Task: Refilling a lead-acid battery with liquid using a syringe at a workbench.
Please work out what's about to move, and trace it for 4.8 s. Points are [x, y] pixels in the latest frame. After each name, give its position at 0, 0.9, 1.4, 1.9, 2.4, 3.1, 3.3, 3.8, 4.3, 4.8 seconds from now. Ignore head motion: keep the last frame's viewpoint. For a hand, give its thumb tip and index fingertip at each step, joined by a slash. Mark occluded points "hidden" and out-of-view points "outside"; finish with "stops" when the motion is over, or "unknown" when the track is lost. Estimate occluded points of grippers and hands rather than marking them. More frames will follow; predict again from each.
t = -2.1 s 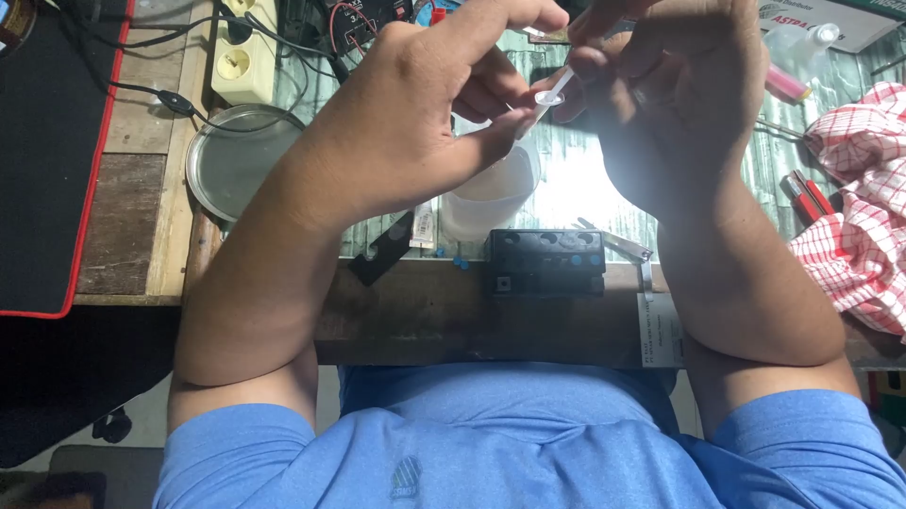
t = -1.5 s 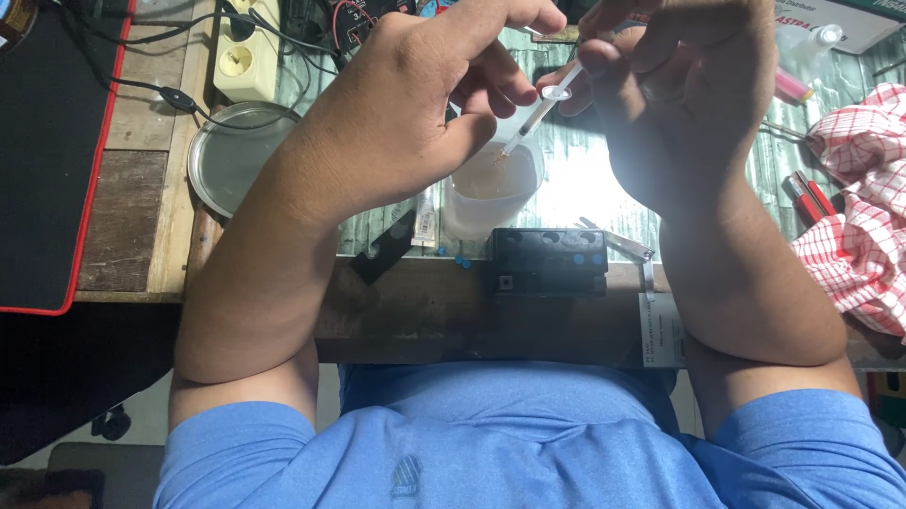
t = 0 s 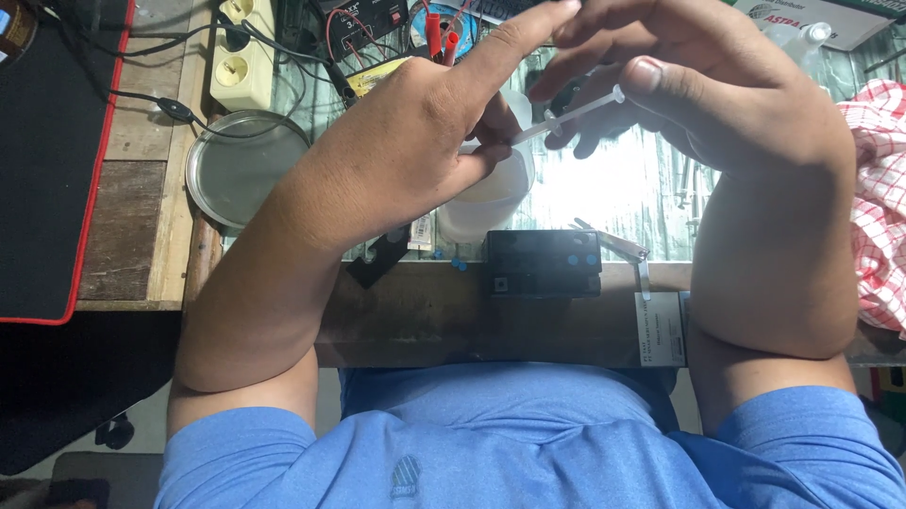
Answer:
small clear plastic syringe: [529, 133] [547, 131] [548, 135] [549, 136] [546, 135] [545, 140] [549, 140] [526, 144] [552, 138] [546, 138]
left hand: [494, 155]/[560, 8] [515, 152]/[569, 1] [513, 155]/[572, 4] [507, 151]/[570, 10] [504, 145]/[565, 8] [503, 153]/[572, 14] [514, 156]/[575, 16] [496, 149]/[570, 12] [488, 155]/[570, 16] [502, 153]/[575, 15]
right hand: [632, 73]/[568, 37] [619, 79]/[531, 93] [618, 74]/[534, 89] [610, 90]/[531, 104] [601, 95]/[524, 111] [603, 108]/[529, 116] [607, 102]/[533, 115] [562, 130]/[521, 107] [535, 166]/[538, 124] [551, 156]/[525, 139]

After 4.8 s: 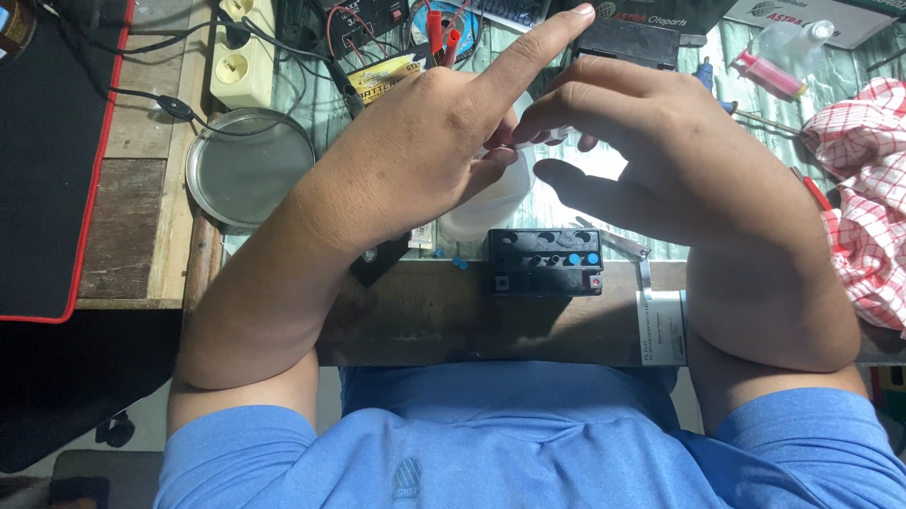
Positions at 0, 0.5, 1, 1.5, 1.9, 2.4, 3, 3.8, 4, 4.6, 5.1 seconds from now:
small clear plastic syringe: [545, 137] [546, 143] [554, 134] [624, 146] [640, 243] [583, 248] [569, 249] [546, 249] [545, 250] hidden hidden
left hand: [501, 152]/[575, 12] [511, 166]/[578, 21] [498, 156]/[550, 19] [461, 209]/[473, 146] [463, 307]/[447, 278] [470, 291]/[485, 294] [470, 284]/[498, 271] [466, 284]/[490, 284] [466, 291]/[477, 297] [461, 306]/[484, 308] [471, 311]/[478, 319]
right hand: [550, 155]/[524, 137] [593, 140]/[532, 144] [629, 123]/[567, 137] [667, 129]/[640, 139] [686, 284]/[665, 245] [617, 280]/[590, 247] [580, 287]/[596, 252] [559, 235]/[580, 243] [547, 239]/[574, 241] [550, 233]/[583, 241] [572, 232]/[604, 234]

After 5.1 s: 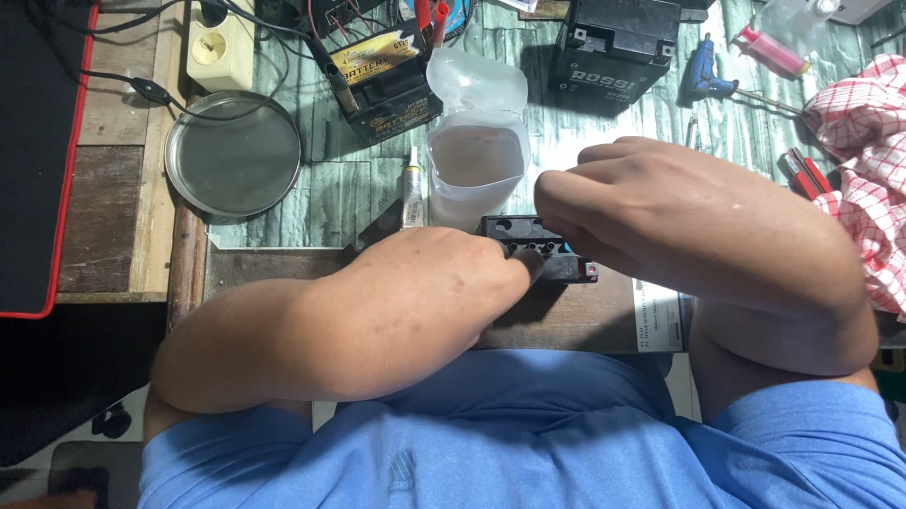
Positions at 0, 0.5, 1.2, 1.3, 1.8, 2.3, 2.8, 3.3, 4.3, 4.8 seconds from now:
small clear plastic syringe: hidden [632, 154] [537, 134] [524, 138] [530, 102] [531, 93] stops
left hand: [463, 303]/[470, 311] [483, 258]/[490, 225] [519, 163]/[559, 75] [535, 168]/[574, 37] [540, 133]/outside [552, 104]/outside [538, 110]/outside [549, 129]/outside [550, 119]/outside [546, 121]/outside
right hand: [567, 220]/[600, 222] [660, 231]/[694, 215] [555, 133]/[565, 145] [544, 137]/[559, 141] [522, 97]/[559, 87] [521, 92]/[561, 72] [555, 62]/[608, 51] [575, 50]/[659, 9] [551, 46]/[587, 43] [554, 42]/[590, 40]

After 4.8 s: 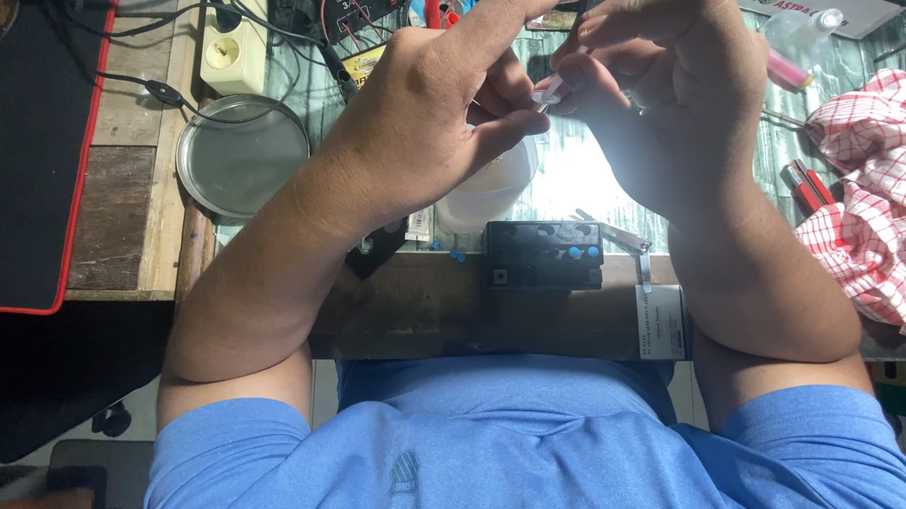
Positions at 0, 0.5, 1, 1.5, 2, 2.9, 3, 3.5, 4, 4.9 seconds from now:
small clear plastic syringe: [545, 102] [544, 84] [551, 73] [716, 71] [655, 211] [625, 234] [625, 234] [616, 238] [616, 236] [691, 188]
left hand: [554, 126]/outside [537, 118]/outside [526, 110]/outside [571, 172]/outside [538, 305]/[481, 304] [520, 287]/[463, 279] [520, 287]/[463, 279] [521, 288]/[464, 280] [522, 287]/[464, 280] [496, 263]/[409, 267]
right hand: [564, 49]/[599, 47] [546, 82]/[620, 18] [530, 88]/outside [724, 47]/[767, 56] [647, 204]/[752, 181] [640, 234]/[717, 234] [636, 237]/[719, 229] [630, 245]/[683, 229] [629, 240]/[658, 230] [705, 181]/[784, 165]

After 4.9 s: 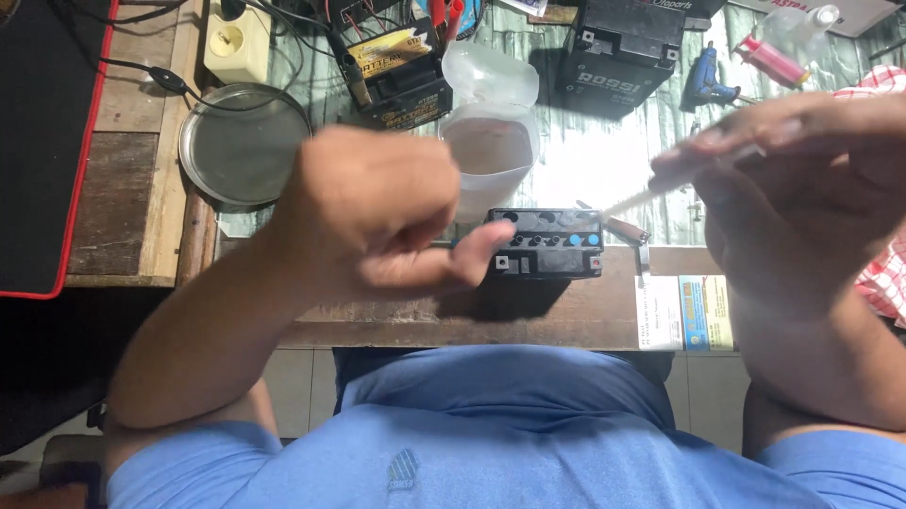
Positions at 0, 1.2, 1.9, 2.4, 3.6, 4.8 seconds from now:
small clear plastic syringe: [687, 171] [531, 54] [526, 56] [530, 53] [533, 68] [538, 70]
left hand: [496, 240]/[409, 245] [537, 78]/[536, 2] [533, 76]/[535, 29] [524, 66]/[533, 61] [539, 87]/[535, 72] [538, 94]/[531, 80]
right hand: [701, 164]/[777, 147] [858, 457]/[881, 388] [884, 482]/[847, 412] [523, 58]/[543, 12] [527, 50]/[555, 47] [592, 4]/[602, 16]

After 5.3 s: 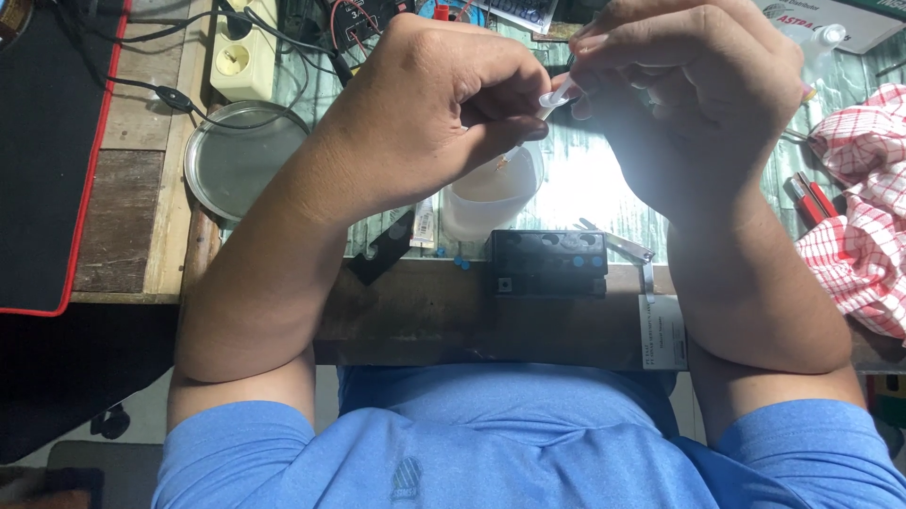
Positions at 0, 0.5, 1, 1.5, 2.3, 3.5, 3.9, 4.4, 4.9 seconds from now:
small clear plastic syringe: [546, 106] [546, 101] [561, 88] [772, 88] [652, 222] [619, 250] [613, 251] [616, 252] [644, 251]
left hand: [555, 130]/[533, 115] [554, 130]/[537, 110] [584, 110]/[528, 53] [647, 370]/[599, 293] [556, 329]/[540, 331] [563, 324]/[532, 325] [562, 321]/[528, 325] [559, 319]/[528, 324] [563, 330]/[539, 324]
right hand: [564, 40]/[592, 60] [561, 69]/[608, 42] [552, 89]/[628, 3] [809, 74]/[827, 47] [657, 218]/[732, 203] [631, 257]/[673, 247] [632, 253]/[656, 249] [649, 255]/[679, 247] [676, 245]/[725, 250]

